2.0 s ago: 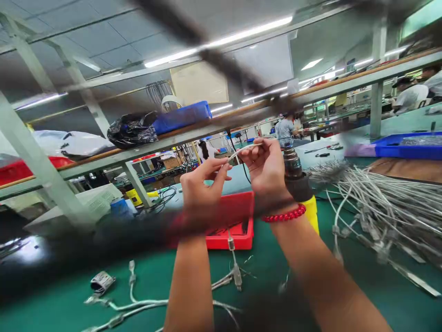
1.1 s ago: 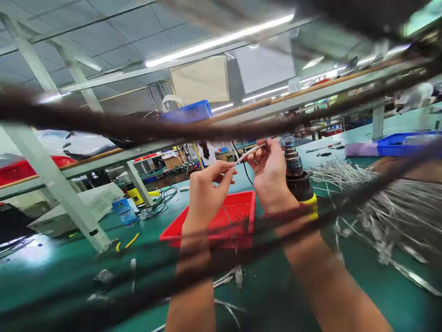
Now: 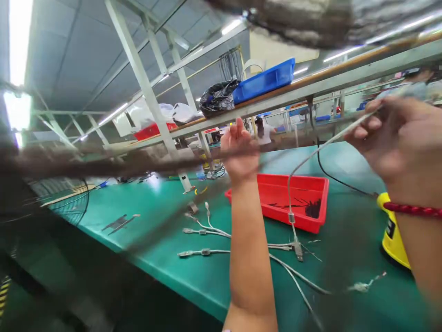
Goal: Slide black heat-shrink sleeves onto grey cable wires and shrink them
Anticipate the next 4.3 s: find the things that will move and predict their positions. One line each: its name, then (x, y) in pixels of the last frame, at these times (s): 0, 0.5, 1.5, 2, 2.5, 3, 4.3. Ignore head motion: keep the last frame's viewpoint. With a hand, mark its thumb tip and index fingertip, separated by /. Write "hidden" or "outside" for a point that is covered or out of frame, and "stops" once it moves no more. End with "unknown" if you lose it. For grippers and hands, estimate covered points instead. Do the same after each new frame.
grey cable with USB plug: (304, 162) (285, 182) (291, 184) (295, 166) (297, 172) (308, 168) (300, 165)
left hand: (228, 131)/(244, 118) (227, 132)/(241, 122) (228, 136)/(241, 132) (227, 134)/(235, 135) (224, 134)/(231, 134) stops
right hand: (378, 105)/(380, 110) (331, 120)/(326, 139) (338, 111)/(336, 139) (340, 113)/(336, 129) (362, 114)/(354, 123) (398, 98)/(381, 115) (371, 109)/(361, 121)

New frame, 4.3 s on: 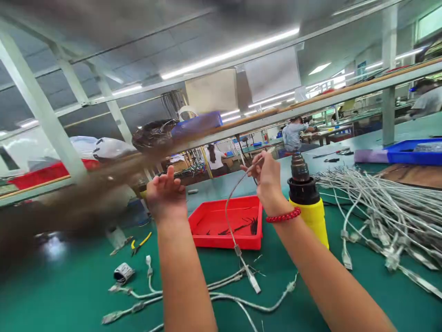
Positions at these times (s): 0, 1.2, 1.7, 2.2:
grey cable with USB plug: (229, 197) (245, 233) (238, 240) (234, 252)
left hand: (158, 178)/(163, 179) (212, 194)/(207, 194) (177, 196)/(196, 184) (202, 218)/(213, 181)
right hand: (261, 153)/(256, 162) (216, 213)/(244, 217) (213, 215)/(243, 224) (205, 221)/(246, 240)

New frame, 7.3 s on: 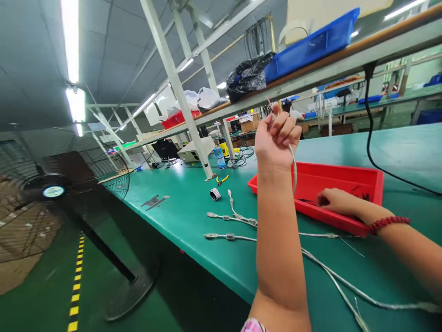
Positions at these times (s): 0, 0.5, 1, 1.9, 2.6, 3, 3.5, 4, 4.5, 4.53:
grey cable with USB plug: (295, 175) (313, 177) (322, 173) (354, 185) (359, 205) (340, 204) (341, 208) (344, 207) (347, 209) (348, 211)
black heat-shrink sleeve: hidden (323, 158) (348, 138) outside outside outside outside outside outside outside
left hand: (273, 116)/(281, 107) (285, 112)/(295, 119) (331, 98)/(338, 108) (413, 91)/(436, 116) (430, 117)/outside (402, 116)/(424, 161) (403, 120)/(420, 162) (404, 117)/(427, 159) stops

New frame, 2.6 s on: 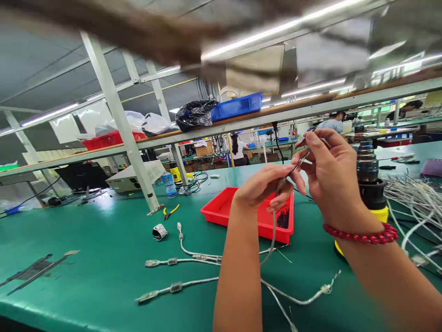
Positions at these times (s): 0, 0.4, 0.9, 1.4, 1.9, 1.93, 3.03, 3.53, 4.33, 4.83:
grey cable with USB plug: (274, 226) (262, 228) (264, 231) (265, 231) (267, 231) (268, 233) (276, 235) (275, 233) (269, 218) (277, 218)
black heat-shrink sleeve: (305, 139) (302, 136) (296, 142) (295, 145) (298, 143) (298, 145) (304, 137) (305, 142) (291, 150) (292, 155)
left hand: (292, 167)/(303, 194) (281, 166)/(295, 193) (283, 168)/(295, 192) (283, 166)/(297, 191) (284, 166)/(296, 190) (284, 166)/(297, 190) (291, 168)/(303, 190) (288, 164)/(309, 184) (276, 154)/(296, 185) (287, 169)/(298, 180)
right hand: (303, 133)/(310, 138) (302, 135)/(307, 139) (298, 136)/(302, 142) (300, 135)/(303, 142) (301, 134)/(305, 140) (301, 134)/(305, 140) (298, 138)/(304, 140) (296, 149)/(301, 155) (283, 160)/(285, 168) (291, 165)/(289, 170)

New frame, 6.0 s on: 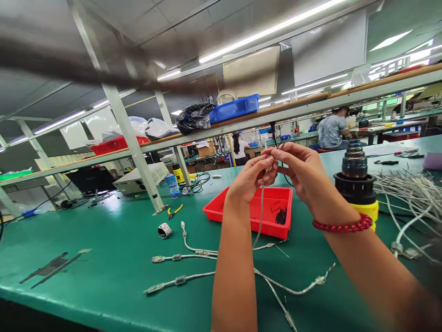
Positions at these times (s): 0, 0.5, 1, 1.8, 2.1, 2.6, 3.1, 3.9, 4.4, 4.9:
grey cable with USB plug: (262, 207) (263, 210) (264, 209) (260, 206) (248, 205) (243, 201) (245, 199) (247, 206) (251, 199) hidden
black heat-shrink sleeve: (278, 148) (279, 149) (280, 150) (282, 152) (281, 159) (275, 135) (266, 142) hidden hidden hidden
left hand: (275, 157)/(276, 169) (274, 160)/(277, 167) (277, 161)/(279, 170) (280, 165)/(277, 167) (270, 159)/(267, 161) (268, 155)/(266, 157) (263, 157)/(264, 153) (270, 156)/(265, 150) (266, 158)/(262, 150) (248, 144)/(246, 146)
right hand: (271, 151)/(279, 157) (272, 155)/(278, 160) (272, 155)/(278, 158) (281, 148)/(285, 150) (279, 155)/(283, 156) (265, 161)/(267, 163) (263, 159)/(258, 159) (262, 154)/(259, 146) (263, 152)/(257, 151) unknown

